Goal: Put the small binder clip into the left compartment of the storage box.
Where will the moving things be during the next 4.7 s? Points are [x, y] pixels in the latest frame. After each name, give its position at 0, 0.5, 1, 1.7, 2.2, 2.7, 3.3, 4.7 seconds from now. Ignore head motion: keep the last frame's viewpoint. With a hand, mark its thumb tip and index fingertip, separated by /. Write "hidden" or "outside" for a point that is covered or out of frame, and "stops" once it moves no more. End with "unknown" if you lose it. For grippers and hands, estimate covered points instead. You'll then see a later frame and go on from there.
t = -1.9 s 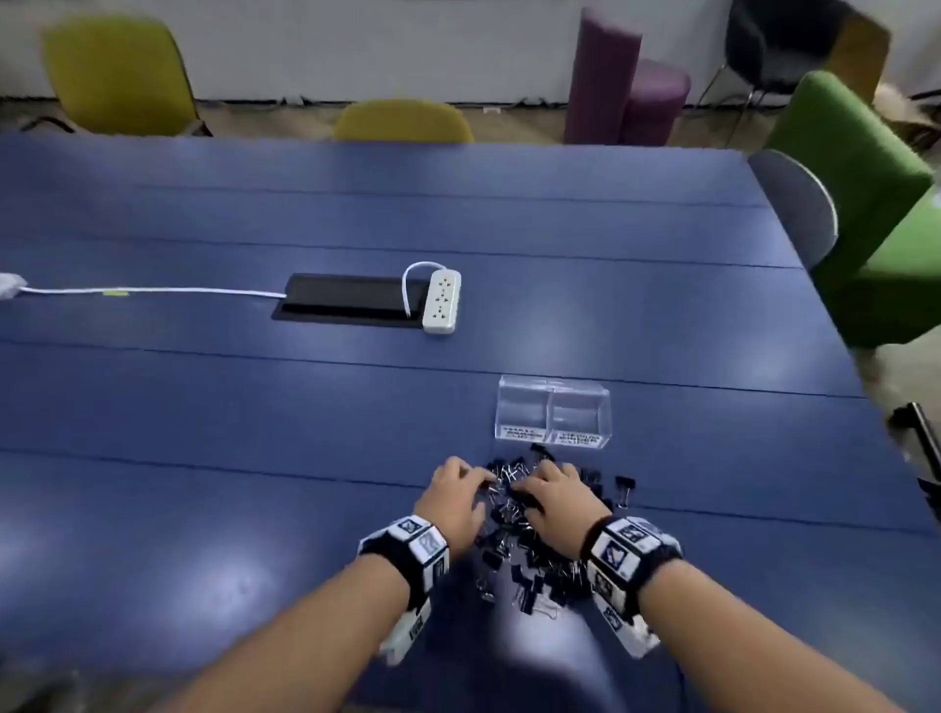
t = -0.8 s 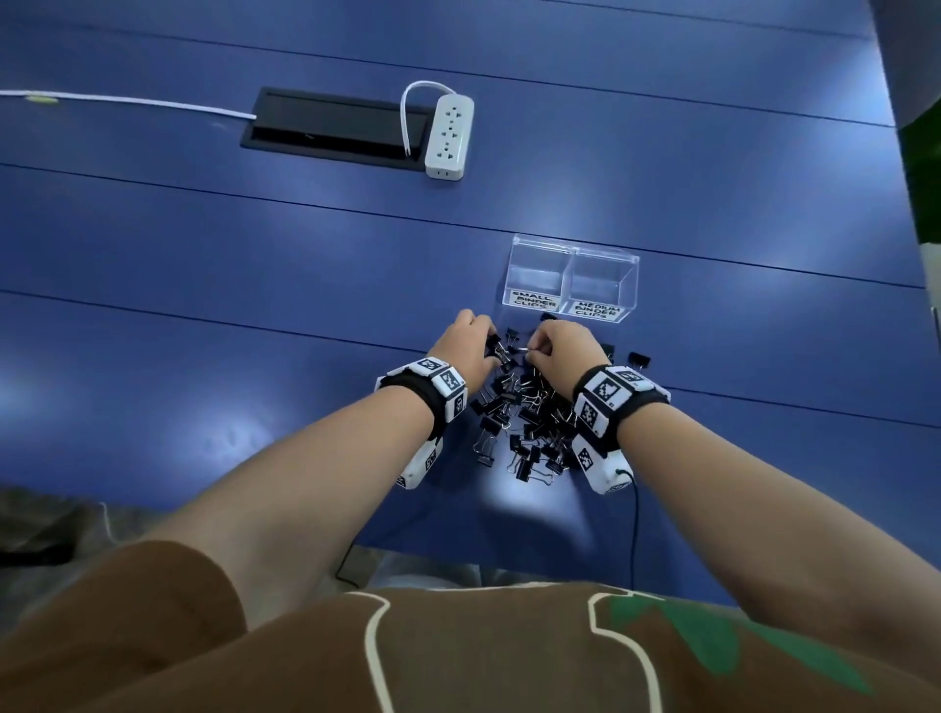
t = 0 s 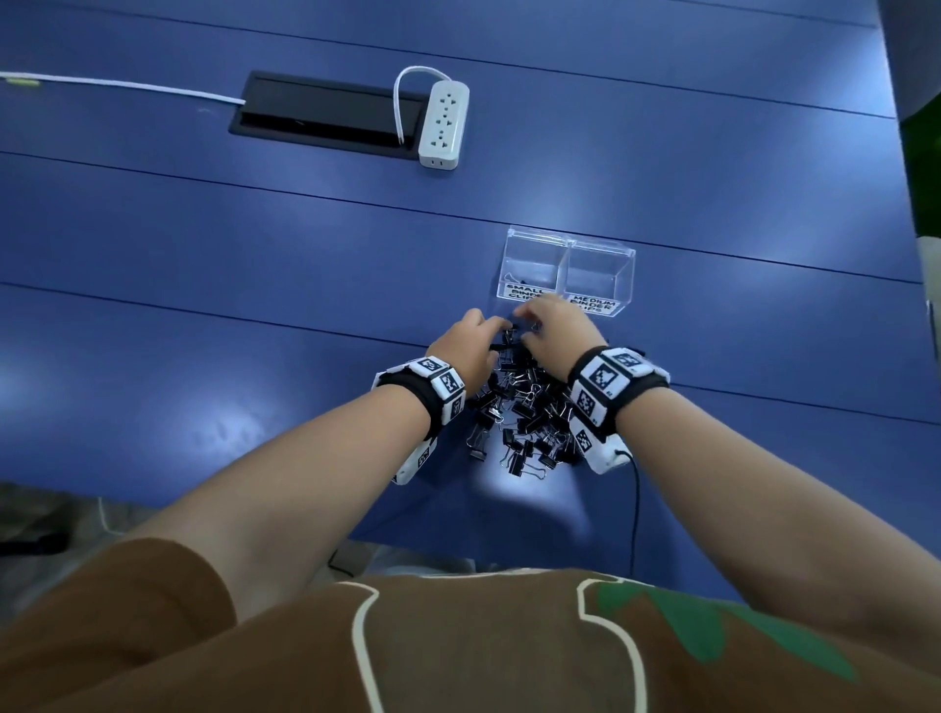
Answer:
small black binder clip: hidden [506, 343] [537, 260] [521, 274] [521, 274] hidden hidden hidden
left hand: [492, 351]/[504, 325] [476, 355]/[484, 334] [482, 357]/[482, 349] [459, 337]/[467, 350] [477, 354]/[477, 351] [519, 260]/[537, 261] [468, 376]/[481, 365] [499, 383]/[488, 371]
right hand: [532, 332]/[516, 318] [508, 350]/[505, 339] [533, 268]/[537, 264] [506, 353]/[498, 354] [548, 269]/[540, 273] [542, 329]/[534, 335] [514, 353]/[507, 354] [522, 356]/[528, 350]

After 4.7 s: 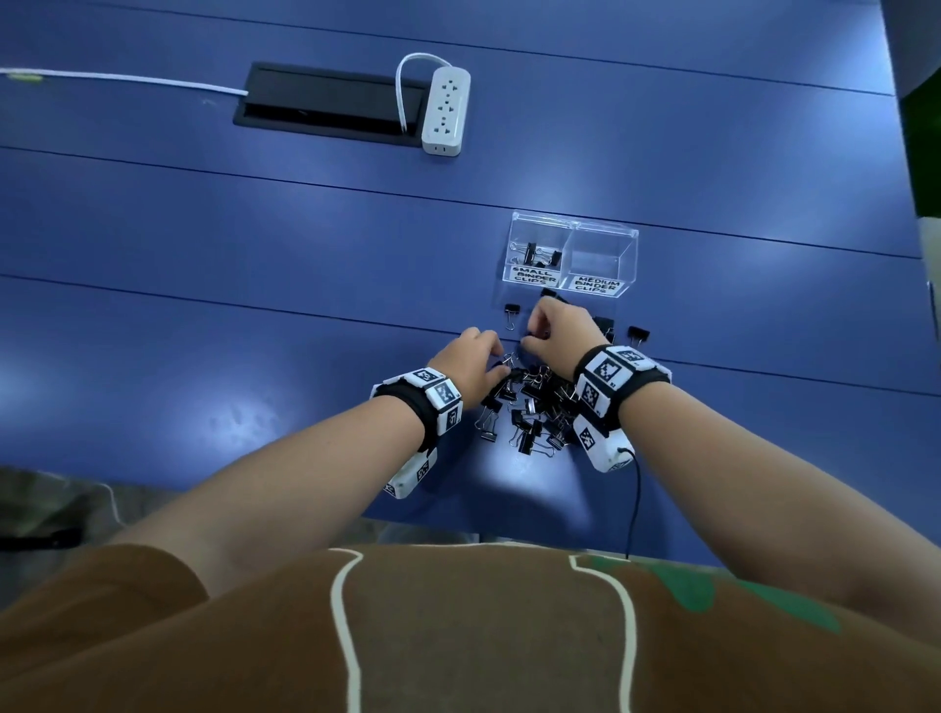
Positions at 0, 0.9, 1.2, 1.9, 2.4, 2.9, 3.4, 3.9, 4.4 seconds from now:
small black binder clip: hidden hidden hidden [476, 342] [530, 240] hidden hidden hidden hidden
medium black binder clip: hidden hidden hidden hidden hidden hidden [486, 343] [454, 332] [454, 332]
left hand: [508, 364]/[497, 352] [459, 337]/[459, 335] [450, 344]/[456, 355] [470, 346]/[472, 343] [523, 244]/[537, 239] [494, 376]/[507, 363] [493, 349]/[490, 340] [490, 381]/[483, 364] [472, 380]/[487, 361]
right hand: [529, 337]/[535, 331] [527, 317]/[509, 317] [524, 329]/[516, 328] [511, 370]/[498, 360] [562, 279]/[562, 271] [540, 274]/[523, 266] [520, 374]/[528, 366] [515, 367]/[513, 365] [512, 348]/[522, 346]

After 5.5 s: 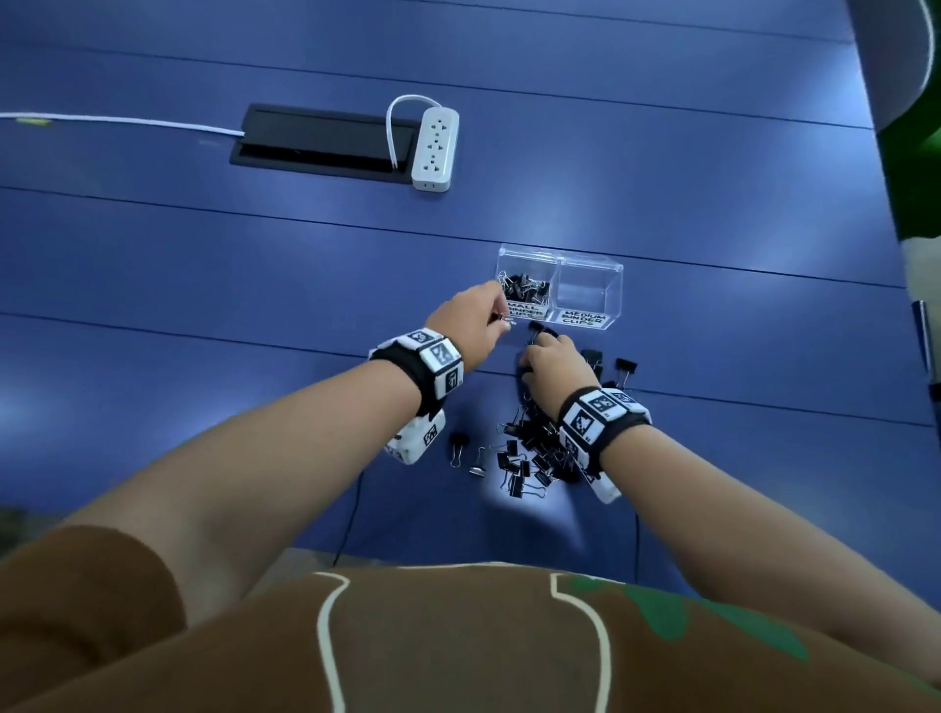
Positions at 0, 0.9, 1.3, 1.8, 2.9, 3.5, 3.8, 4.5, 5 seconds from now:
left hand: [506, 321]/[501, 314] [467, 417]/[479, 406] [455, 445]/[472, 430] [497, 468]/[484, 441] [487, 293]/[495, 281] [504, 368]/[510, 357] [500, 388]/[497, 379] [534, 434]/[508, 416] [488, 376]/[482, 361]
right hand: [534, 371]/[528, 364] [553, 343]/[547, 326] [540, 361]/[536, 360] [537, 347]/[534, 339] [550, 292]/[537, 289] [535, 357]/[533, 353] [579, 345]/[558, 342] [523, 380]/[533, 374] [553, 292]/[552, 291]

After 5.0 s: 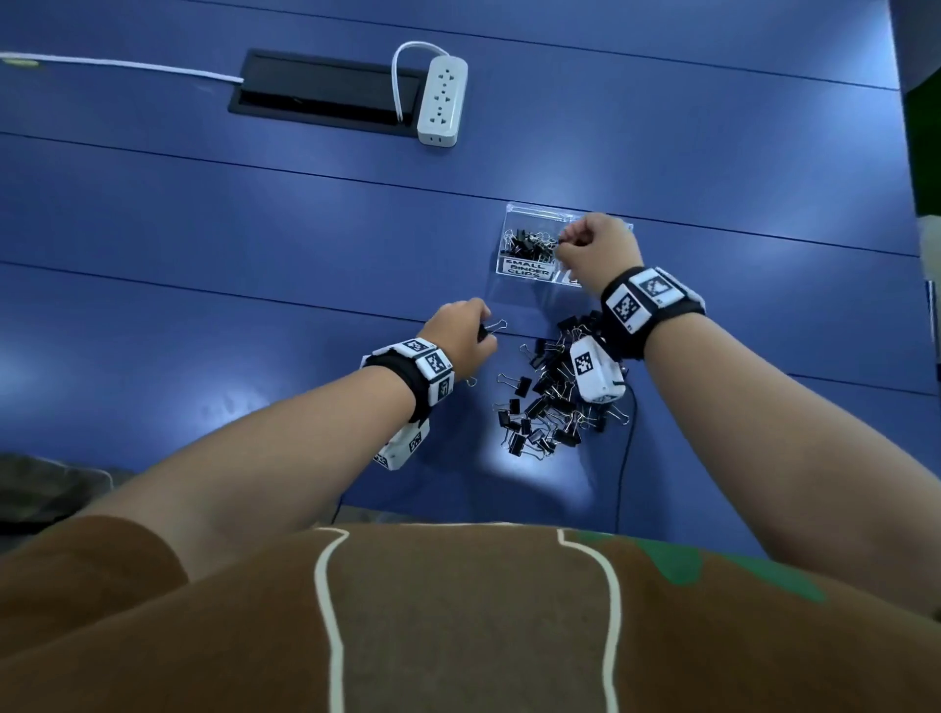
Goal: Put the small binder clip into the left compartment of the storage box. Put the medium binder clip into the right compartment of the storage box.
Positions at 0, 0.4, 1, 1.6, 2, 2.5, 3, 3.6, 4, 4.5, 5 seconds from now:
left hand: [492, 333]/[486, 319] [542, 354]/[532, 336] [517, 362]/[508, 348] [509, 355]/[512, 345] [527, 232]/[534, 232] [530, 281]/[537, 273] [495, 383]/[514, 375] [510, 389]/[505, 384] [483, 379]/[494, 390] [505, 411]/[493, 403] [496, 406]/[493, 401]
right hand: [561, 248]/[559, 246] [565, 280]/[553, 278] [544, 342]/[540, 341] [566, 235]/[558, 234] [538, 355]/[531, 343] [576, 328]/[559, 329] [556, 398]/[546, 397] [556, 403]/[549, 398] [553, 395]/[548, 390] [557, 404]/[557, 402] [533, 417]/[536, 405]

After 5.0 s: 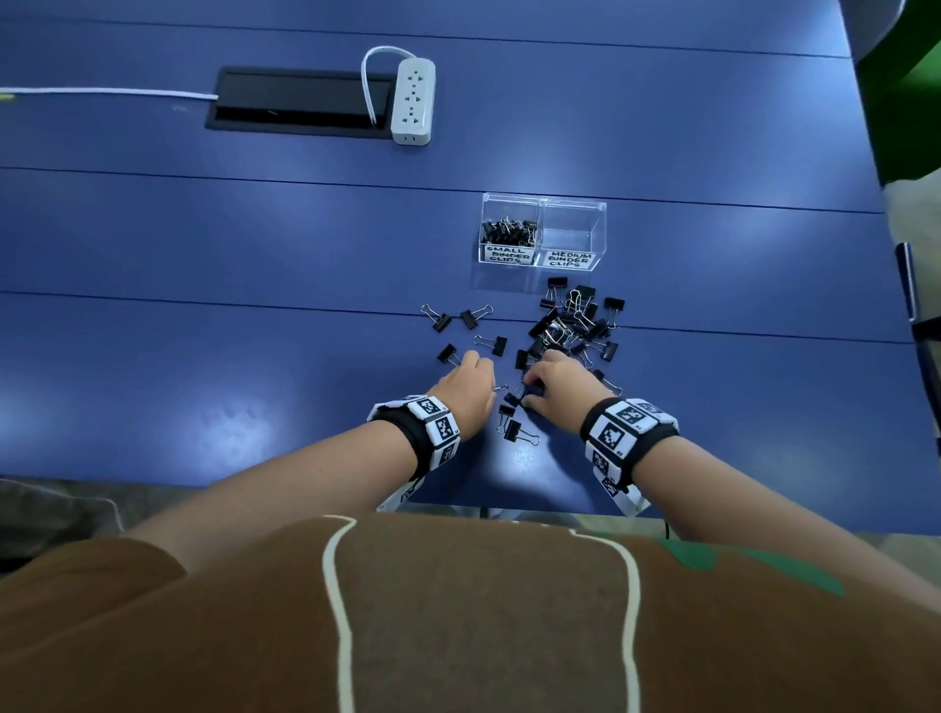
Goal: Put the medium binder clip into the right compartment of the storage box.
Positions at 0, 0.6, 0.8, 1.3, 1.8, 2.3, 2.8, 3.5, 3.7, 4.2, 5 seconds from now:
small black binder clip: hidden hidden hidden hidden hidden [507, 415] [506, 406] [495, 379] [490, 343] [527, 216] hidden
small black binder clip: hidden hidden hidden hidden hidden hidden [553, 376] [540, 257] [528, 215] hidden hidden
left hand: [490, 390]/[486, 385] [504, 226]/[509, 221] [503, 222]/[515, 211] [493, 383]/[514, 380] [494, 401]/[496, 388] [492, 391]/[495, 393] [508, 414]/[502, 401] [497, 385]/[487, 384] [491, 345]/[486, 346] [520, 213]/[520, 213] [543, 353]/[546, 340]
right hand: [526, 396]/[528, 385] [547, 330]/[546, 330] [559, 262]/[554, 263] [533, 229]/[508, 226] [518, 428]/[524, 416] [593, 378]/[594, 378] [560, 380]/[557, 379] [545, 259]/[536, 257] [536, 214]/[525, 210] [601, 338]/[584, 342] [595, 398]/[595, 387]

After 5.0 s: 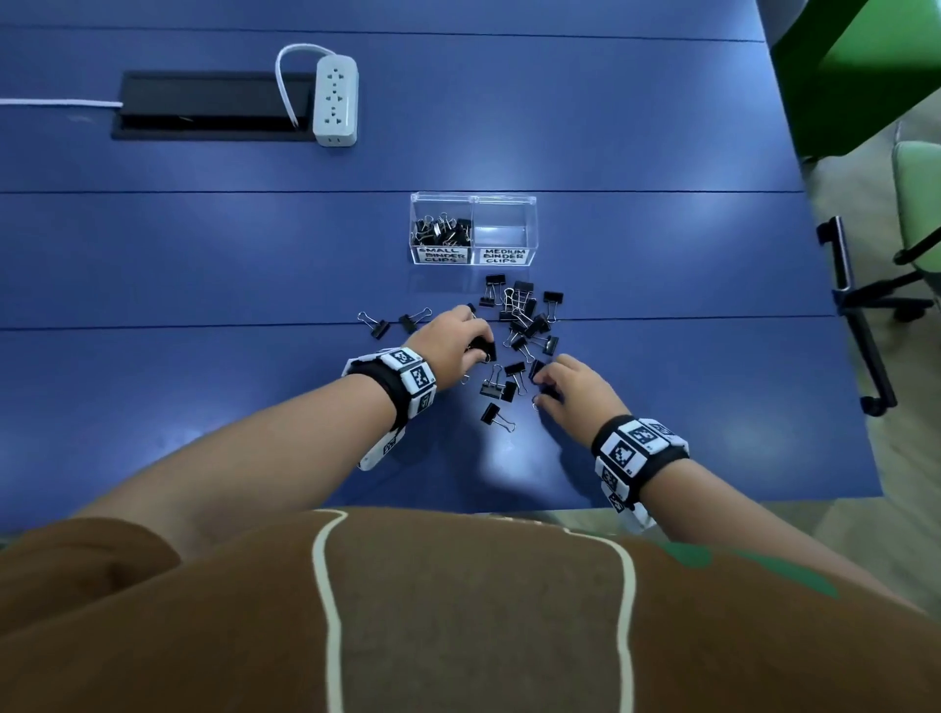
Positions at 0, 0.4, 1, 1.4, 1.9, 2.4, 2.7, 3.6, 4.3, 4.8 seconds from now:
left hand: [484, 353]/[486, 339] [450, 321]/[447, 336] [468, 354]/[471, 338] [424, 333]/[427, 331] [426, 346]/[425, 323] [403, 339]/[403, 313] [417, 318]/[414, 297] [457, 313]/[471, 319] [498, 344]/[486, 336] [487, 351]/[479, 338]
right hand: [539, 395]/[539, 383] [540, 387]/[537, 379] [533, 336]/[545, 348] [513, 353]/[525, 351] [483, 218]/[477, 213] [465, 263]/[452, 267] [510, 297]/[485, 291] [506, 357]/[514, 343] [559, 330]/[558, 324] [548, 306]/[523, 283]

